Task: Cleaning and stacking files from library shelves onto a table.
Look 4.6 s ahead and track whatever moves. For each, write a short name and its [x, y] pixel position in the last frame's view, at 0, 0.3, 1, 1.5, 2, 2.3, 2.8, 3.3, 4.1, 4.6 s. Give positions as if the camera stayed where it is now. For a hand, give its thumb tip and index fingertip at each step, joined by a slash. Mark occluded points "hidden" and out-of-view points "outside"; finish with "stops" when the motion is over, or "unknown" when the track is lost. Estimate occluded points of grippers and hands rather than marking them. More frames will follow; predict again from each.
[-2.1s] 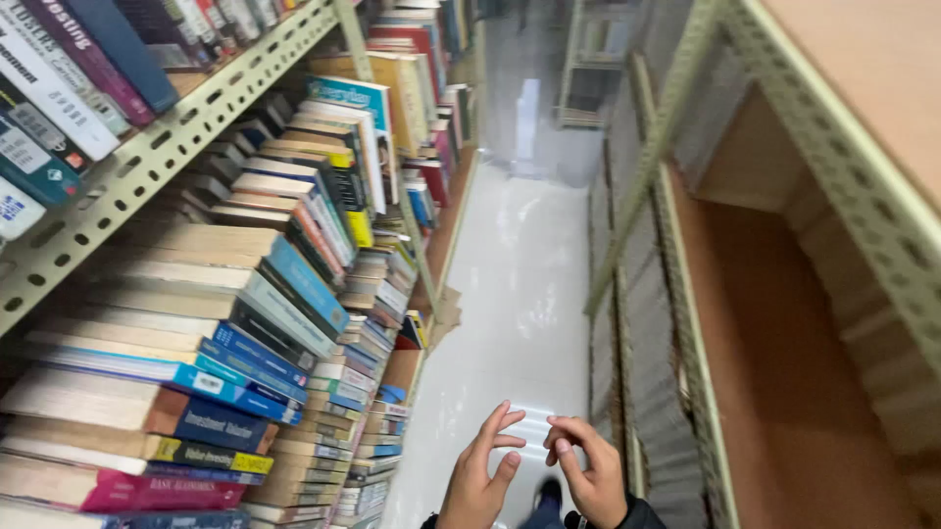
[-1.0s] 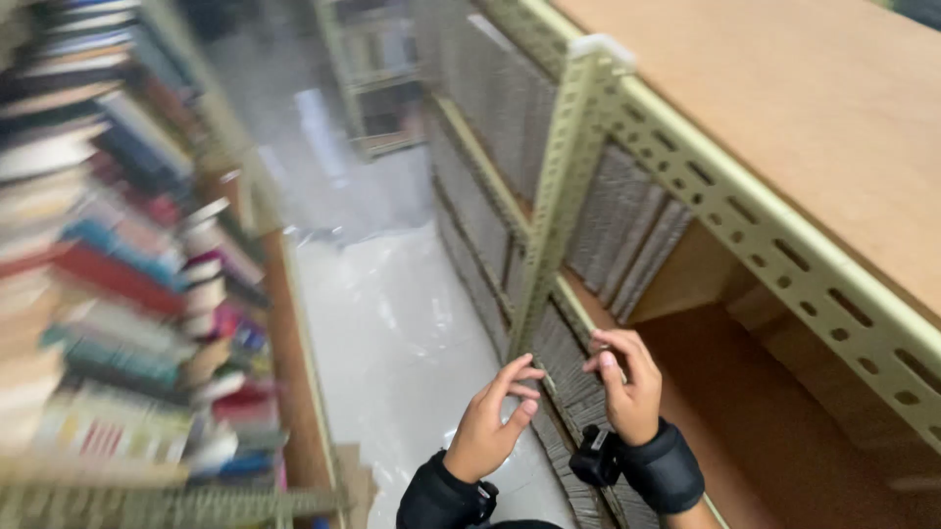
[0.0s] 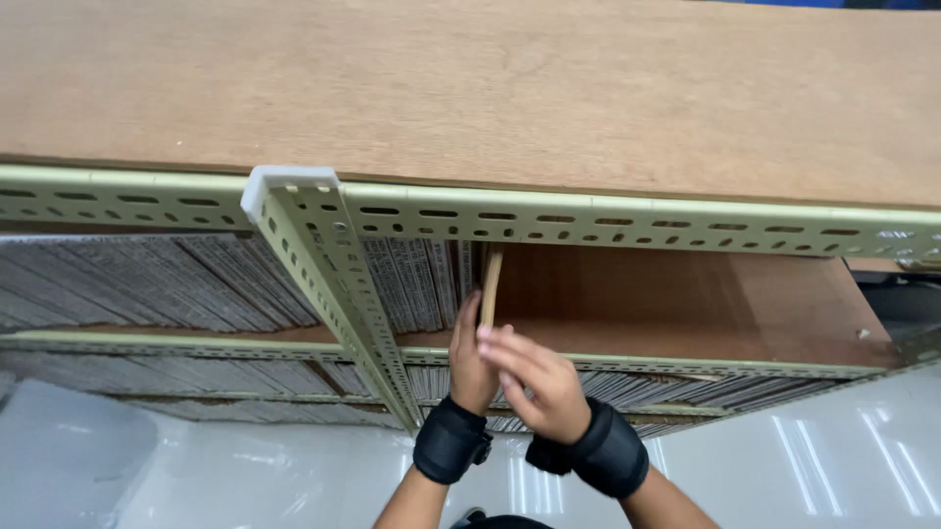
thin tan bound file: [491, 289] [544, 319] [925, 519] outside outside outside outside outside outside hidden
left hand: [505, 327]/[477, 294] [525, 351]/[525, 325] [861, 478]/[870, 467] outside outside outside outside outside outside outside
right hand: [506, 371]/[489, 343] [592, 403]/[583, 381] outside outside outside outside outside outside outside outside

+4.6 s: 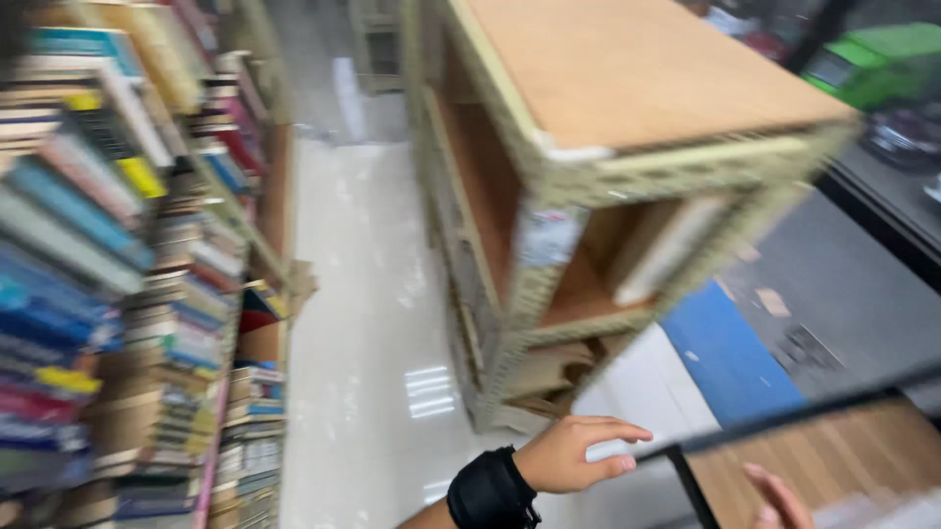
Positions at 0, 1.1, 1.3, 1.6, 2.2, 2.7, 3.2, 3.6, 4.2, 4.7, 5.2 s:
thick worn brown bound file: hidden [460, 40] [460, 40] [460, 40] [450, 47] [449, 39] [455, 122] [424, 124] [337, 353] outside outside
left hand: [630, 465]/[646, 439] [302, 153]/[303, 140] [328, 111]/[332, 101] [389, 63]/[395, 59] [467, 23]/outside [444, 24]/[449, 12] [420, 51]/[437, 28] [409, 78]/[426, 75] [349, 225]/[383, 238] [318, 455]/[359, 506] outside
right hand: [812, 502]/[816, 477] [330, 129]/[323, 126] [354, 100]/[349, 95] [406, 90]/[408, 83] [435, 76]/[446, 78] [436, 71]/[448, 70] [466, 148]/[484, 146] [405, 111]/[424, 116] [302, 369]/[301, 419] outside outside

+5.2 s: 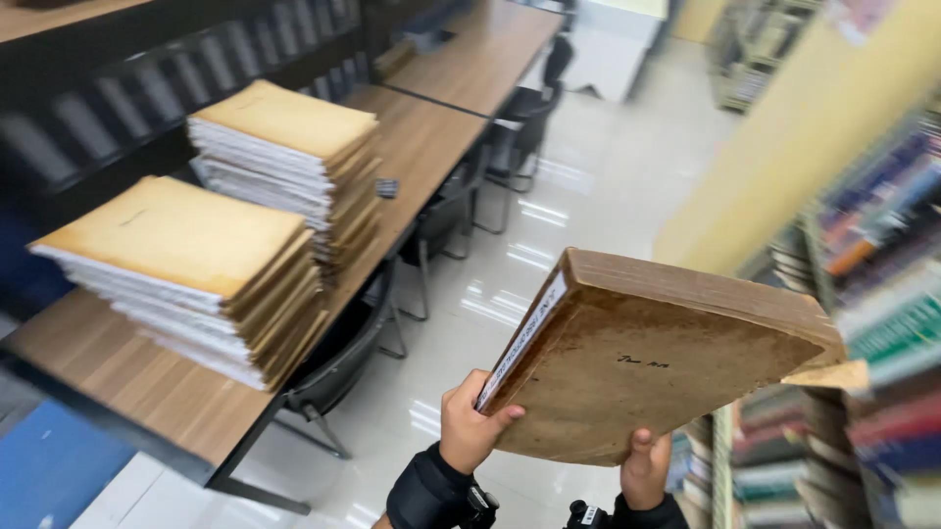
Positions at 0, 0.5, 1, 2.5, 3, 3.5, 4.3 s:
thick worn brown bound file: [647, 357] [336, 201] [206, 210] hidden hidden hidden hidden
left hand: [526, 409]/[502, 390] [308, 284]/[273, 275] [210, 259]/[149, 265] outside outside unknown
right hand: [652, 439]/[651, 397] [409, 232]/[402, 216] [251, 189]/[243, 190] outside unknown

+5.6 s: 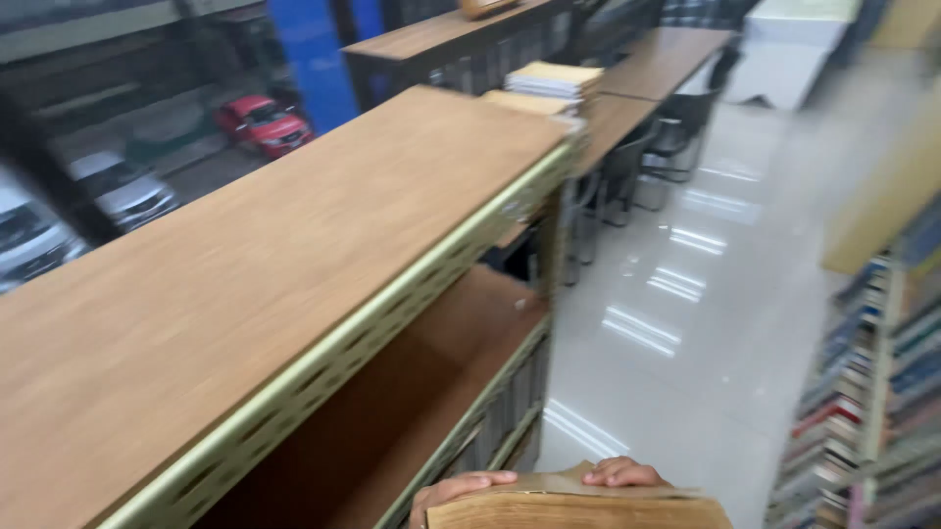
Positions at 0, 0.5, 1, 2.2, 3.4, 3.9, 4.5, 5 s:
thick plain tan bound file: [573, 503] [770, 389] [892, 245] [536, 80] [523, 97] stops
blue plaid cloth: hidden [584, 141] [584, 141] [584, 141] [584, 141] [584, 141] [576, 145] [619, 130]
left hand: [459, 509]/[484, 481] [704, 366]/[702, 332] [759, 233]/[743, 220] [556, 85]/[533, 78] [563, 97]/[554, 93] [628, 96]/[624, 100] [621, 125]/[613, 132] [621, 123]/[608, 126]
right hand: [641, 492]/[613, 481] [820, 426]/[842, 398] unknown

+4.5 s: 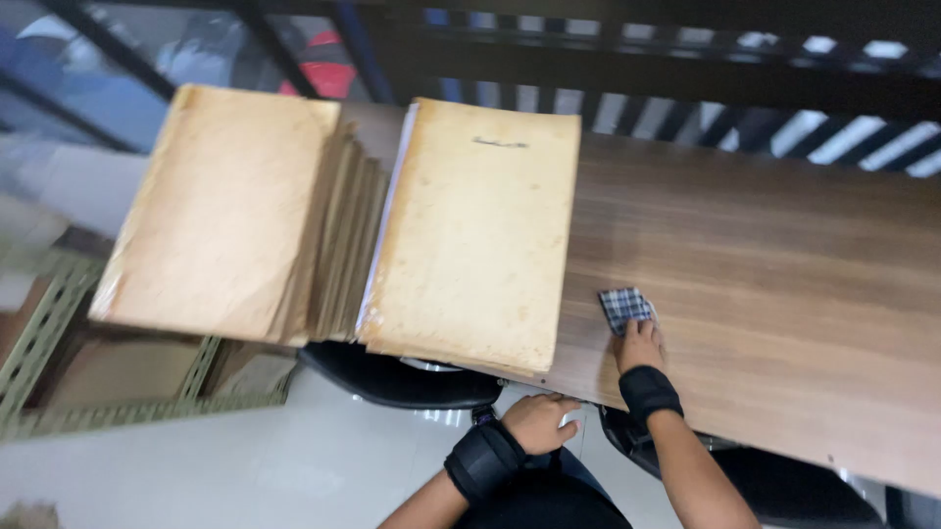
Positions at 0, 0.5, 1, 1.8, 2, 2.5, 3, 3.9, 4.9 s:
blue plaid cloth: [626, 310] [512, 429] [337, 492] [257, 370] [231, 363] outside outside outside outside
left hand: [576, 424]/[574, 403] [503, 434]/[495, 399] [293, 487]/[296, 480] [76, 383]/[79, 368] [65, 350]/[62, 337] outside outside outside outside
right hand: [612, 339]/[629, 320] [521, 416]/[511, 406] [363, 442]/[371, 436] [270, 377]/[281, 364] [241, 370]/[240, 355] [19, 431]/[6, 413] outside outside outside

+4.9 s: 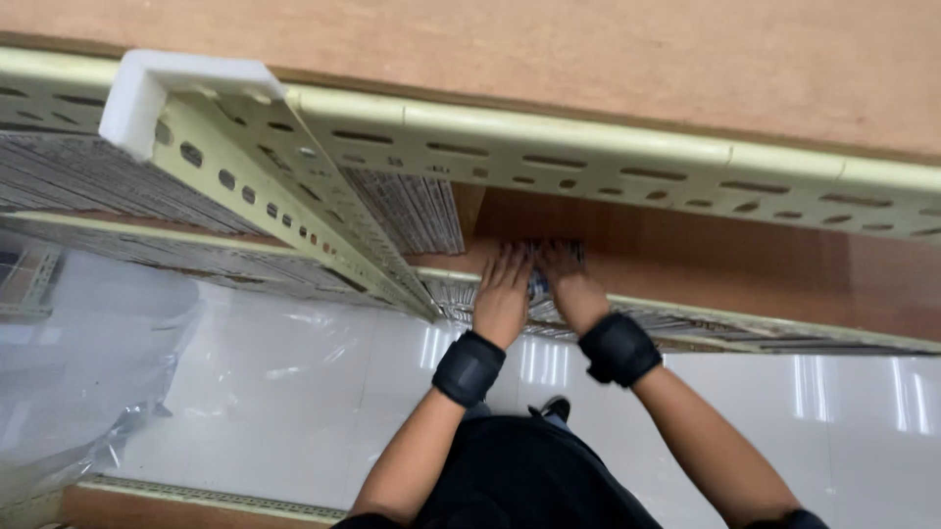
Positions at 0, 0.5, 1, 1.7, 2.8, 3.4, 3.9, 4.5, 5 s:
blue plaid cloth: [550, 266] [535, 250] [601, 214] [729, 278] [866, 330] [872, 316] [931, 298] [653, 293] hidden
left hand: [521, 295]/[527, 263] [522, 304]/[512, 254] [523, 302]/[514, 255] [638, 331]/[640, 279] [679, 324]/[657, 282] [740, 315]/[715, 278] [738, 316]/[721, 279] [632, 296]/[620, 267] [563, 275]/[558, 247]
right hand: [559, 292]/[538, 262] [548, 279]/[537, 242] [595, 224]/[601, 201] [738, 302]/[738, 270] [868, 352]/[871, 312] [879, 328]/[886, 298] [893, 304]/[900, 282] [649, 314]/[649, 281] [575, 252]/[577, 217]

